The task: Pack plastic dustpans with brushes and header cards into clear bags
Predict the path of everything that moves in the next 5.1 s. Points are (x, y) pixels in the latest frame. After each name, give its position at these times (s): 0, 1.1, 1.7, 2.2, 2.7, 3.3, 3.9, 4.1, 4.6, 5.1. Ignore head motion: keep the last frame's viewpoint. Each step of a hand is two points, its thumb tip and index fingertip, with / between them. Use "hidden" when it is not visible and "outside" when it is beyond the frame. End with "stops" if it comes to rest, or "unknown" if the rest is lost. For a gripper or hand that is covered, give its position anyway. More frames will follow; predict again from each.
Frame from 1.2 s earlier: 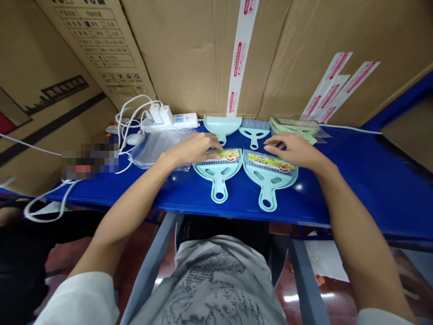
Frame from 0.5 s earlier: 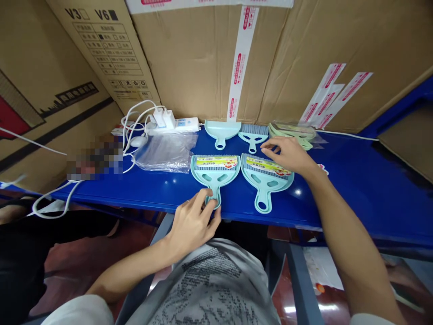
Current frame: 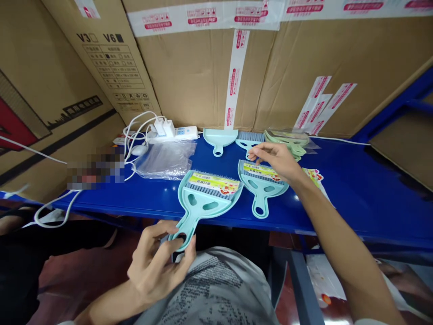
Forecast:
mint dustpan set with brush and card: (206, 199) (253, 145) (274, 133) (258, 160) (256, 160) (234, 162) (242, 147) (241, 144) (243, 146) (249, 152)
clear plastic bag: (166, 159) hidden (189, 167) (214, 200) (215, 204) (194, 172) (215, 148) (215, 142) (218, 148) (226, 152)
right hand: (251, 149)/(250, 154) (267, 141)/(268, 135) (288, 127)/(293, 116) (264, 150)/(264, 130) (257, 149)/(258, 134) (241, 153)/(250, 139) (254, 150)/(256, 131) (248, 161)/(255, 127) (247, 158)/(251, 130) (269, 132)/(255, 134)

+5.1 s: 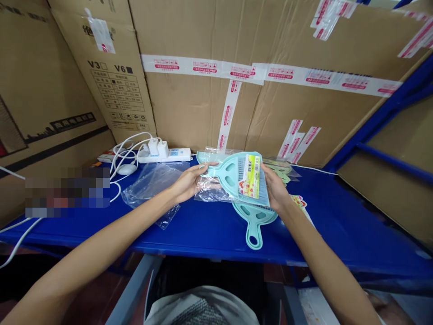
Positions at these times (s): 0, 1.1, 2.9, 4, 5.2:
mint dustpan set with brush and card: (240, 178) (231, 175) (282, 163) (274, 168) (274, 168)
mint dustpan set with brush and card: (254, 215) (254, 215) (254, 215) (254, 215) (229, 208)
clear plastic bag: (220, 178) (229, 175) (282, 163) (276, 167) (276, 167)
left hand: (209, 167)/(217, 164) (201, 153)/(203, 162) (221, 177)/(218, 184) (211, 181)/(214, 180) (212, 182)/(212, 187)
right hand: (258, 162)/(245, 162) (256, 168)/(255, 161) (275, 157)/(272, 157) (269, 227)/(246, 187) (253, 222)/(239, 189)

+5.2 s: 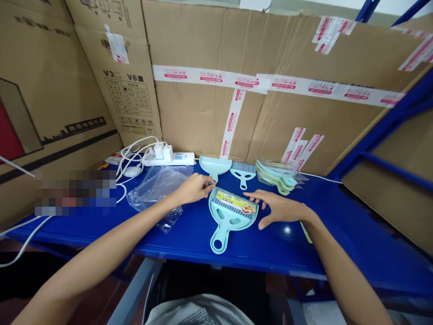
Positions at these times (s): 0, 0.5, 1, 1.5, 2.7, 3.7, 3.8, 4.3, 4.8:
mint dustpan set with brush and card: (231, 212) (230, 215) (231, 215) (235, 209) (253, 179) (235, 221) (231, 218) (244, 175) (247, 175)
clear plastic bag: (158, 191) (158, 191) (158, 191) (158, 191) (205, 220) (210, 252) (207, 246) (212, 177) (215, 175)
left hand: (215, 186)/(215, 191) (215, 197)/(216, 191) (221, 194)/(224, 194) (220, 181)/(220, 187) (208, 195)/(210, 196) (228, 205)/(231, 208) (226, 201)/(231, 202) (198, 157)/(199, 159) (207, 162)/(209, 161)
right hand: (256, 228)/(242, 193) (253, 224)/(238, 196) (246, 191)/(238, 188) (240, 196)/(234, 180) (261, 178)/(263, 159) (241, 208)/(230, 201) (238, 206)/(228, 198) (253, 179)/(254, 163) (255, 180)/(263, 160)

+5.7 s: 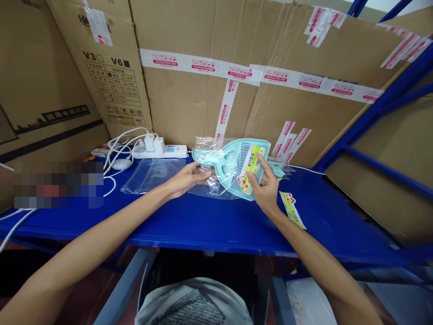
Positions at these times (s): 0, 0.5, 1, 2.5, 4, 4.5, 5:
mint dustpan set with brush and card: (240, 167) (235, 166) (230, 171) (230, 173) (269, 164) stops
mint dustpan: (206, 158) (206, 158) (206, 158) (206, 158) (207, 158) (209, 165) (210, 167)
clear plastic bag: (215, 169) (213, 169) (215, 174) (233, 174) (270, 163) stops
left hand: (211, 171)/(213, 165) (207, 159)/(209, 162) (206, 166)/(213, 159) (205, 166)/(210, 163) (203, 175)/(208, 172) (206, 179)/(198, 181) (194, 176)/(201, 164)
right hand: (247, 172)/(258, 151) (239, 181)/(254, 149) (236, 185)/(243, 154) (256, 161)/(251, 164) (278, 170)/(279, 168) (242, 181)/(230, 178) (237, 183)/(228, 179)

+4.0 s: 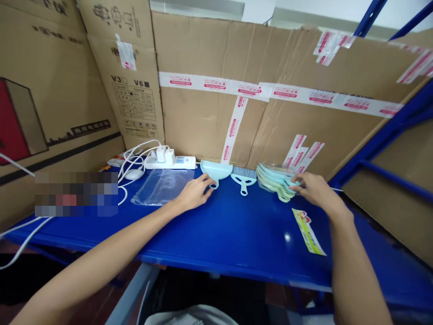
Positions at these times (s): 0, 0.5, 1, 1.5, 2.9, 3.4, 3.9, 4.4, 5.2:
mint dustpan: (216, 171) (217, 178) (218, 179) (202, 183) (206, 206) (241, 211) (239, 216) (241, 219) (228, 193)
small mint brush: (244, 178) (243, 176) (242, 180) (241, 186) (243, 202) (256, 194) (235, 202) (238, 208) (230, 190)
left hand: (211, 188)/(215, 185) (214, 192)/(205, 194) (202, 188)/(209, 176) (184, 174)/(191, 174) (181, 192)/(188, 199) (218, 211)/(224, 190) (227, 202)/(228, 199) (224, 209)/(226, 201) (221, 201)/(218, 198)
right hand: (289, 186)/(290, 183) (251, 196)/(238, 191) (245, 197)/(236, 193) (250, 189)/(248, 184) (252, 196)/(260, 190) (249, 193)/(247, 185) (225, 211)/(222, 208) (231, 216)/(226, 216) (235, 206)/(226, 196)

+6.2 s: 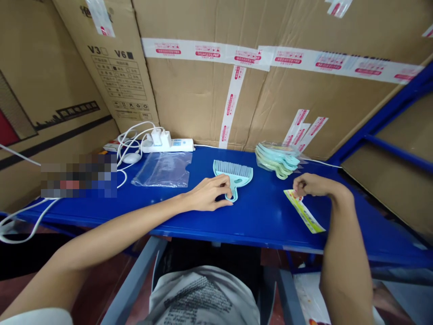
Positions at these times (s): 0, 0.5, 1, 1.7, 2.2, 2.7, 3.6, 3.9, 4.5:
mint dustpan: (233, 176) (233, 176) (228, 187) (230, 187) (230, 190) (236, 189) (255, 164) (249, 172) (230, 188)
small mint brush: (233, 173) (233, 173) (228, 187) (230, 188) (228, 192) (234, 192) (250, 165) (243, 173) (224, 191)
yellow header card: (284, 198) (268, 198) (227, 175) (224, 177) (226, 175) (228, 174) (269, 157) (269, 162) (235, 177)
clear plastic bag: (163, 169) (163, 169) (163, 169) (163, 169) (163, 169) (163, 169) (214, 199) (211, 203) (209, 201)
left hand: (234, 205)/(230, 199) (229, 210)/(225, 205) (232, 223)/(230, 218) (210, 168)/(211, 166) (215, 175)/(215, 164) (206, 159)/(204, 160) (213, 178)/(218, 179) (220, 182)/(223, 185) (221, 175)/(222, 171)

